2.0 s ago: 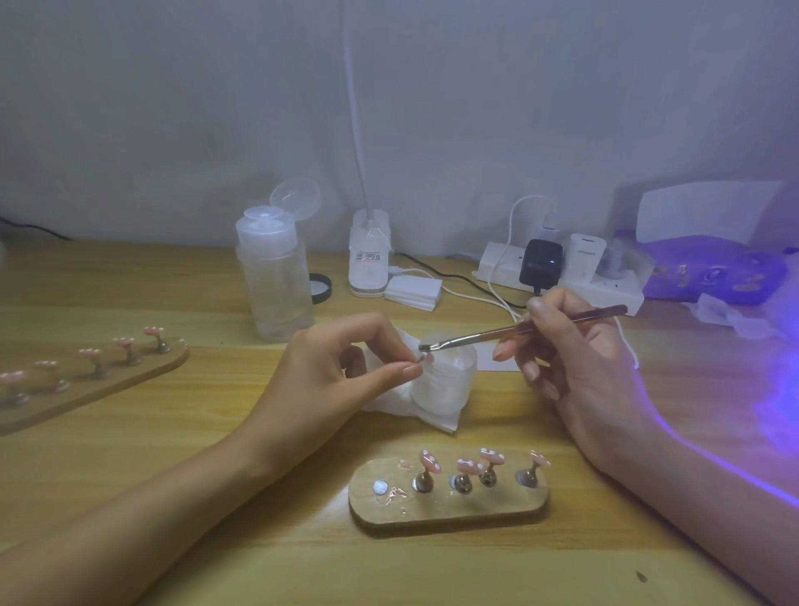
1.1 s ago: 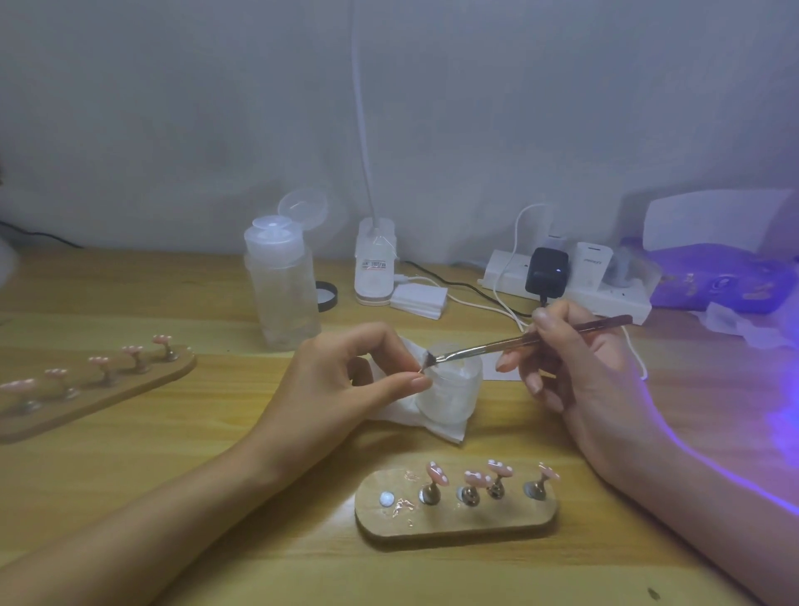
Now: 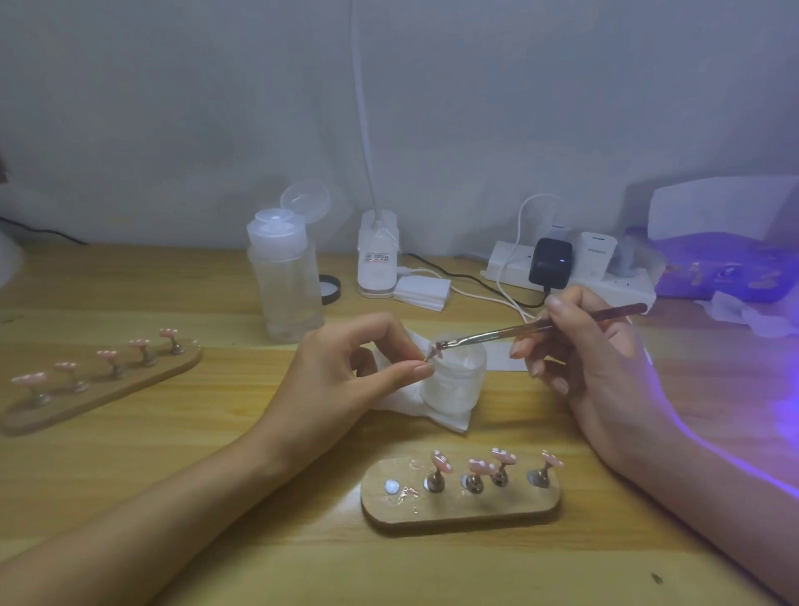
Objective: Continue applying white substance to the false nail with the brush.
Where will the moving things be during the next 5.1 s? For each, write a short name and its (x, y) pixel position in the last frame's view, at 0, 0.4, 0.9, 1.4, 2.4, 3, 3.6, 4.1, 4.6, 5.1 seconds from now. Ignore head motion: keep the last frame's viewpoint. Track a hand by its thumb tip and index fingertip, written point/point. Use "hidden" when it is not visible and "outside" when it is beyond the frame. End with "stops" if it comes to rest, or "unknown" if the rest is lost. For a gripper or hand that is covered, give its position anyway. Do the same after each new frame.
brown-handled nail brush: (542, 326) (541, 326) (539, 316) (545, 317) (548, 319) (535, 323) (534, 326) (541, 322) (538, 330) (575, 319)
right hand: (546, 294)/(559, 328) (544, 293)/(557, 326) (517, 291)/(536, 322) (539, 281)/(557, 319) (564, 289)/(562, 317) (545, 288)/(547, 322) (541, 290)/(550, 324) (548, 289)/(556, 321) (538, 298)/(557, 329) (577, 290)/(589, 319)

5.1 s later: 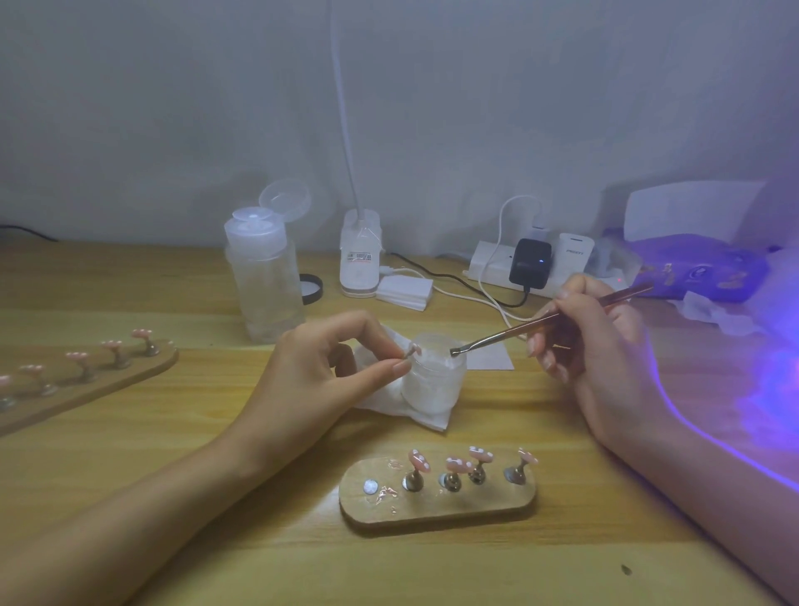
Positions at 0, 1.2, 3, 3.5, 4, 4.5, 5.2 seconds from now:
brown-handled nail brush: (552, 319) (566, 293) hidden (550, 410) (540, 396) (525, 373) (554, 316)
pink false nail on metal stand: (413, 352) (410, 349) (412, 348) (403, 348) (395, 340) stops
left hand: (408, 366)/(392, 373) (407, 361)/(394, 365) (405, 358)/(398, 359) (406, 354)/(395, 353) (402, 347)/(393, 346) (404, 349)/(393, 350) (405, 347)/(395, 353)
right hand: (554, 290)/(565, 319) (566, 263)/(566, 285) unknown

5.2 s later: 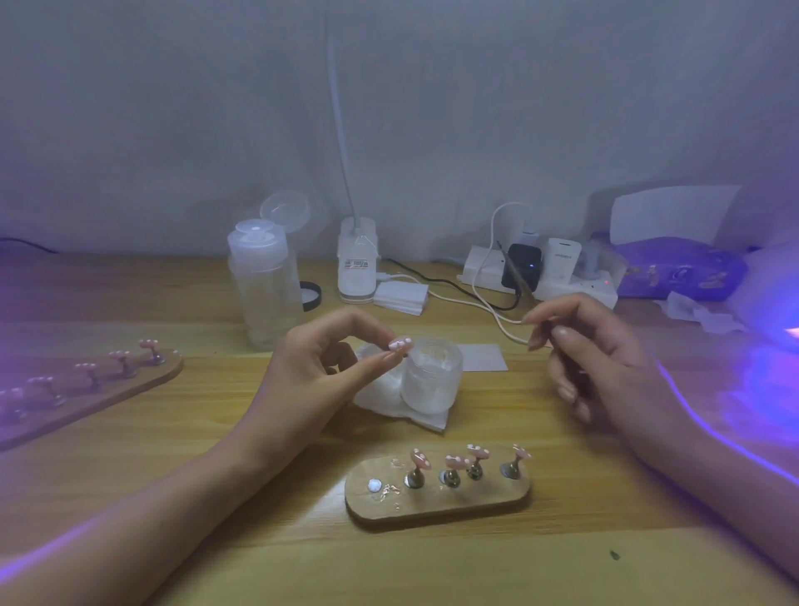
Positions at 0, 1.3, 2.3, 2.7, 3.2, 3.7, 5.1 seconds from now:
brown-handled nail brush: (544, 319) (496, 321) (508, 320) (507, 320) (506, 324) (501, 325) (500, 326)
pink false nail on metal stand: (398, 345) (407, 349) (411, 358) stops
left hand: (405, 352)/(395, 358) (400, 359)/(391, 363) (402, 364)/(394, 370) (400, 362)/(396, 367) (400, 365)/(394, 370) (399, 364)/(393, 372) (407, 371)/(393, 377)
right hand: (553, 326)/(529, 320) (486, 309)/(492, 327) (524, 298)/(531, 316) (520, 299)/(528, 320) (517, 301)/(527, 321) stops

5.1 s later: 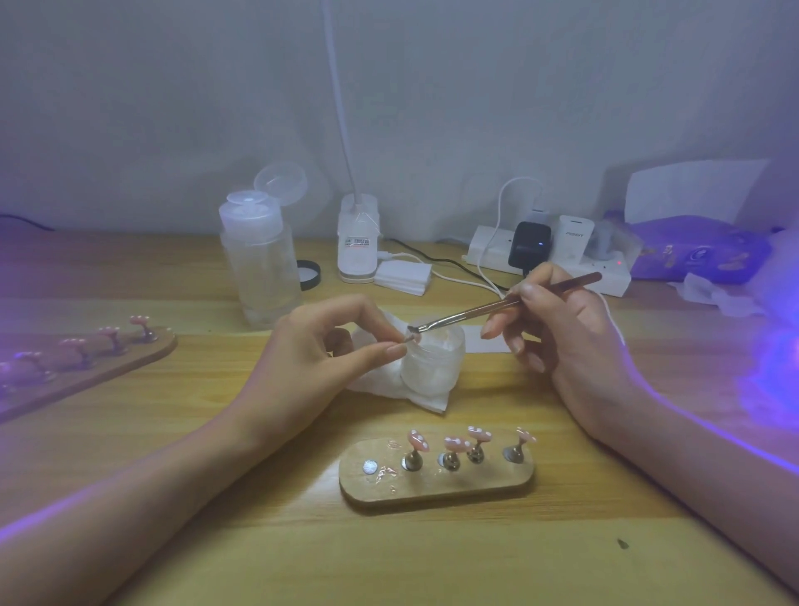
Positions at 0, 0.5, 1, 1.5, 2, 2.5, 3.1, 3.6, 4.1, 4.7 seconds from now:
brown-handled nail brush: (506, 304) (516, 297) (514, 305) (522, 301) (512, 307) (512, 308) (520, 301) stops
right hand: (524, 279)/(528, 301) (533, 275)/(540, 297) (529, 283)/(537, 302) (535, 278)/(544, 297) (526, 287)/(533, 303) (525, 286)/(534, 302) stops

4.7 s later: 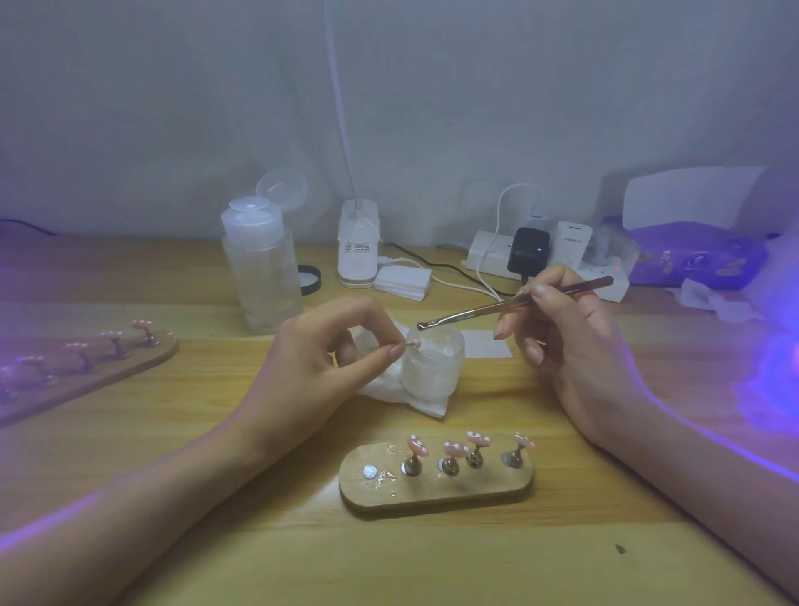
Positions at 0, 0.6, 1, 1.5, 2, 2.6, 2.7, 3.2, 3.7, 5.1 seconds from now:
brown-handled nail brush: (514, 304) (516, 305) (511, 309) (514, 306) (512, 312) (521, 307) (518, 305) (521, 309) (518, 305) (590, 309)
right hand: (529, 283)/(536, 304) (531, 285)/(537, 304) (521, 288)/(528, 308) (531, 285)/(535, 304) (528, 289)/(534, 306) (533, 287)/(540, 307) (535, 288)/(541, 305) (531, 289)/(542, 307) (535, 283)/(541, 303) (581, 298)/(585, 298)

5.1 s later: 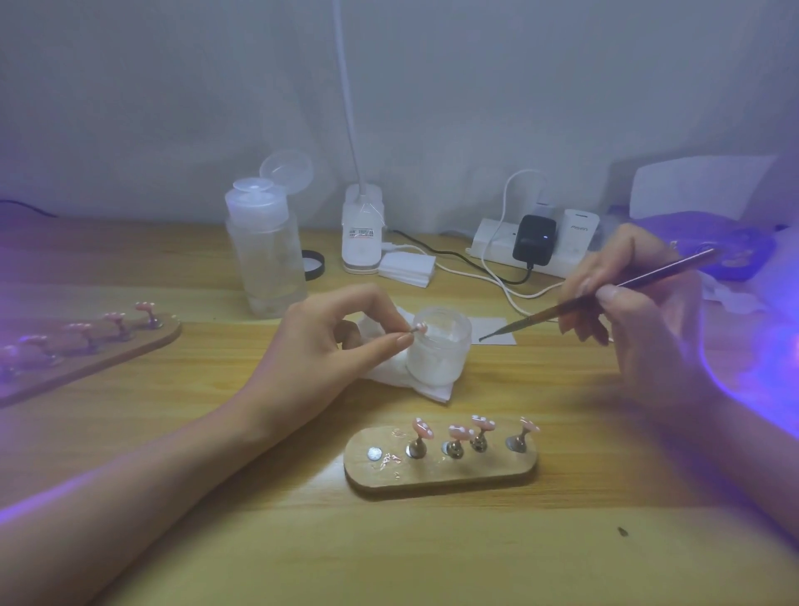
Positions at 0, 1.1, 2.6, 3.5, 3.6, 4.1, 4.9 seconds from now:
brown-handled nail brush: (599, 295) (576, 285) (566, 285) (571, 282) (568, 278) (510, 285) (533, 294)
pink false nail on metal stand: (417, 329) (385, 449) (361, 429) stops
pink false nail on metal stand: (419, 439) (419, 439) (419, 439) (413, 439) (414, 430) (423, 297) (415, 317)
oval wooden nail display base: (442, 457) (442, 457) (429, 445) stops
left hand: (407, 342)/(395, 346) (396, 463)/(384, 450) (384, 474)/(363, 426) (432, 440)/(414, 441) (426, 414)/(410, 419) (422, 307)/(410, 306) (410, 329)/(401, 326)
right hand: (589, 284)/(594, 284) (581, 271)/(585, 274) (579, 265)/(580, 278) (581, 259)/(585, 275) (580, 254)/(587, 272) (497, 266)/(507, 292) (548, 275)/(547, 291)

